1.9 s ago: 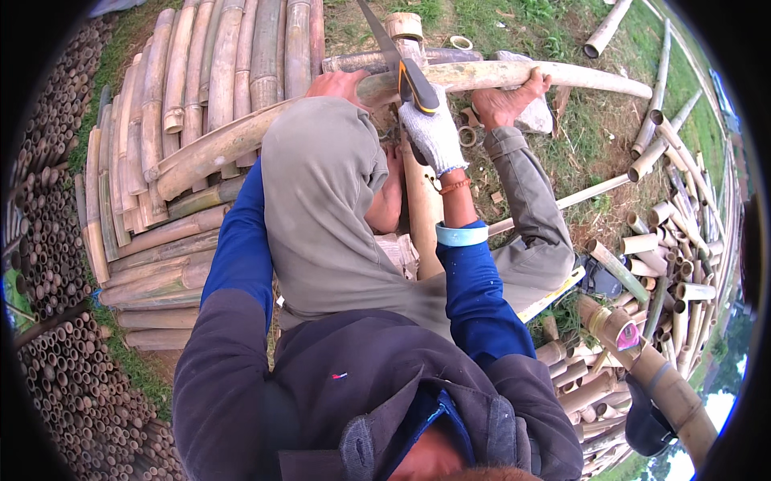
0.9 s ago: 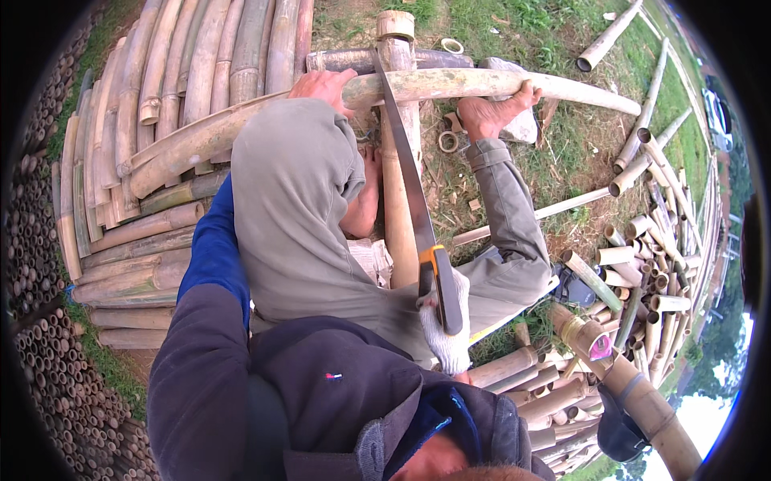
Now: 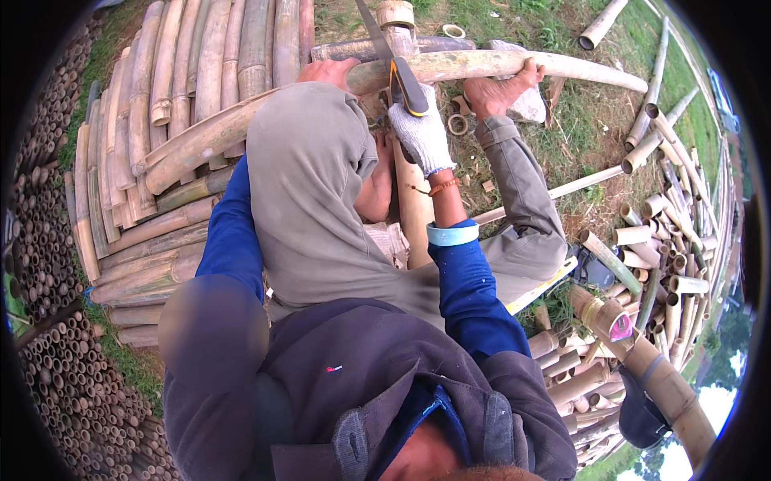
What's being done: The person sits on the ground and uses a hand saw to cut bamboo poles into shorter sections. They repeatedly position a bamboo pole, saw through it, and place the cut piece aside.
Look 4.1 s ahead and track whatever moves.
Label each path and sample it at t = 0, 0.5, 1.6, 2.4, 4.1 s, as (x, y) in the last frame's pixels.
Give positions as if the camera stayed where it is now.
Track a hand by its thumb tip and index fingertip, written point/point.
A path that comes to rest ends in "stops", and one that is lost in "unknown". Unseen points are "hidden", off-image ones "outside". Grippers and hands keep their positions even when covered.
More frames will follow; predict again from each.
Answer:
hand saw with orange and black handle: (389, 57) (385, 83) (426, 204) (388, 85) (417, 198)
long bamboo pole: (455, 65) (448, 61) (446, 65) (449, 63) (435, 70)
right hand: (390, 106)/(403, 87) (397, 146)/(408, 122) (439, 288)/(448, 246) (393, 148)/(403, 126) (426, 255)/(440, 219)

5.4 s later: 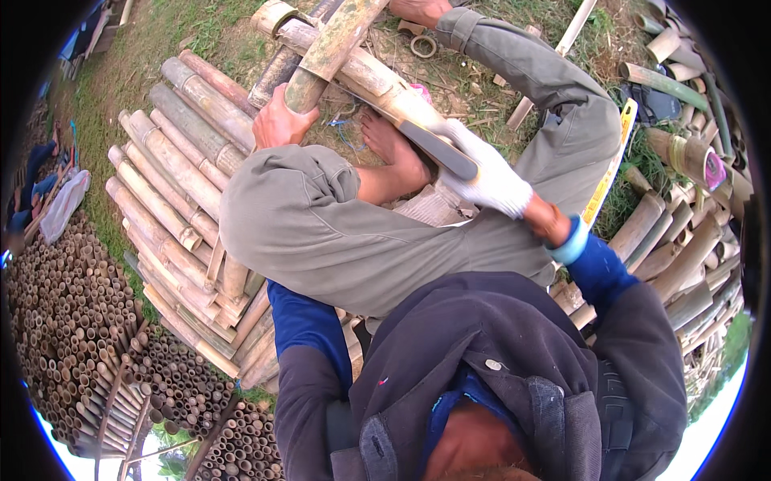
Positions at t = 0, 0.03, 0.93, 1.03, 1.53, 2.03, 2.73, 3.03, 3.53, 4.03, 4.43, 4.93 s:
hand saw with orange and black handle: (392, 120) (369, 104) (341, 87) (405, 135) (317, 80) (298, 70) (344, 92) (378, 111) (375, 107) (396, 89) (394, 88) hidden
long bamboo pole: (349, 26) (352, 26) (333, 29) (329, 30) (335, 28) (347, 20) (338, 24) (335, 25) outside stops
short bamboo section: hidden hidden hidden hidden hidden hidden hidden hidden (255, 173) (160, 270) (110, 361) (163, 317)
left hand: (317, 109)/(286, 85) (317, 107)/(285, 82) (307, 104)/(277, 82) (309, 105)/(279, 83) (310, 107)/(281, 84) (312, 104)/(280, 82) (314, 103)/(283, 80) (314, 104)/(284, 80) (278, 112)/(240, 99) (89, 300)/(78, 303) (96, 433)/(115, 449) (183, 348)/(192, 341)
right hand: (466, 189)/(458, 153) (439, 167)/(431, 131) (390, 135)/(384, 99) (453, 182)/(442, 141) (363, 122)/(359, 93) (332, 108)/(335, 84) (390, 136)/(384, 104) (428, 162)/(418, 124) (415, 145)/(398, 108) (421, 134)/(403, 101) (417, 130)/(400, 99) (426, 128)/(413, 94)

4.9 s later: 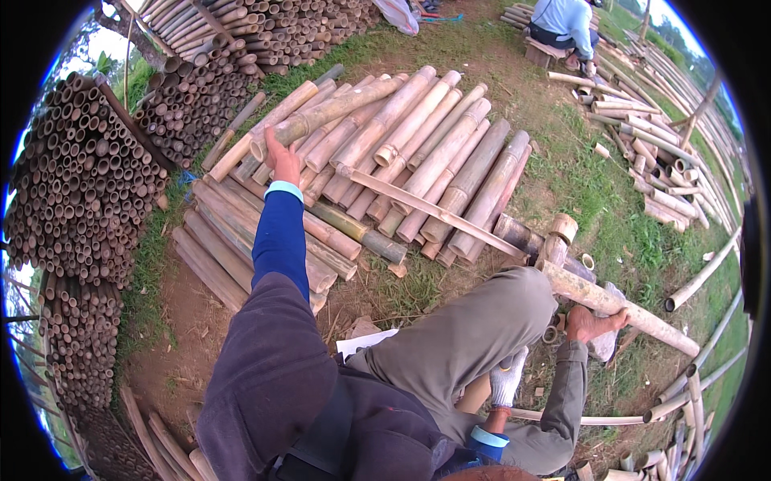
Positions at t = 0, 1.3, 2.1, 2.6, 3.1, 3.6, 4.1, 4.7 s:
hand saw with orange and black handle: hidden (525, 279) (610, 405) (588, 467) (579, 438) (587, 432) stops
long bamboo pole: (620, 309) (620, 309) (622, 309) (574, 291) (553, 285) (557, 285) (575, 294) (595, 305)
short bamboo section: (328, 111) (462, 130) stops
thin bamboo measuring strip: (434, 210) (434, 210) (434, 210) (491, 233) (465, 215) (473, 205) (596, 266) (623, 305)
left hand: (280, 121)/(277, 131) (307, 156)/(299, 165) (543, 289)/(552, 258) (466, 233)/(460, 224) (463, 217)/(452, 211) (416, 189)/(424, 175) (511, 238)/(511, 225) (535, 275)/(551, 261)
right hand: (497, 358)/(521, 343) (495, 385)/(511, 370) (568, 451)/(581, 453) outside (490, 478)/(504, 477) outside (556, 373)/(568, 360) (523, 368)/(530, 357)

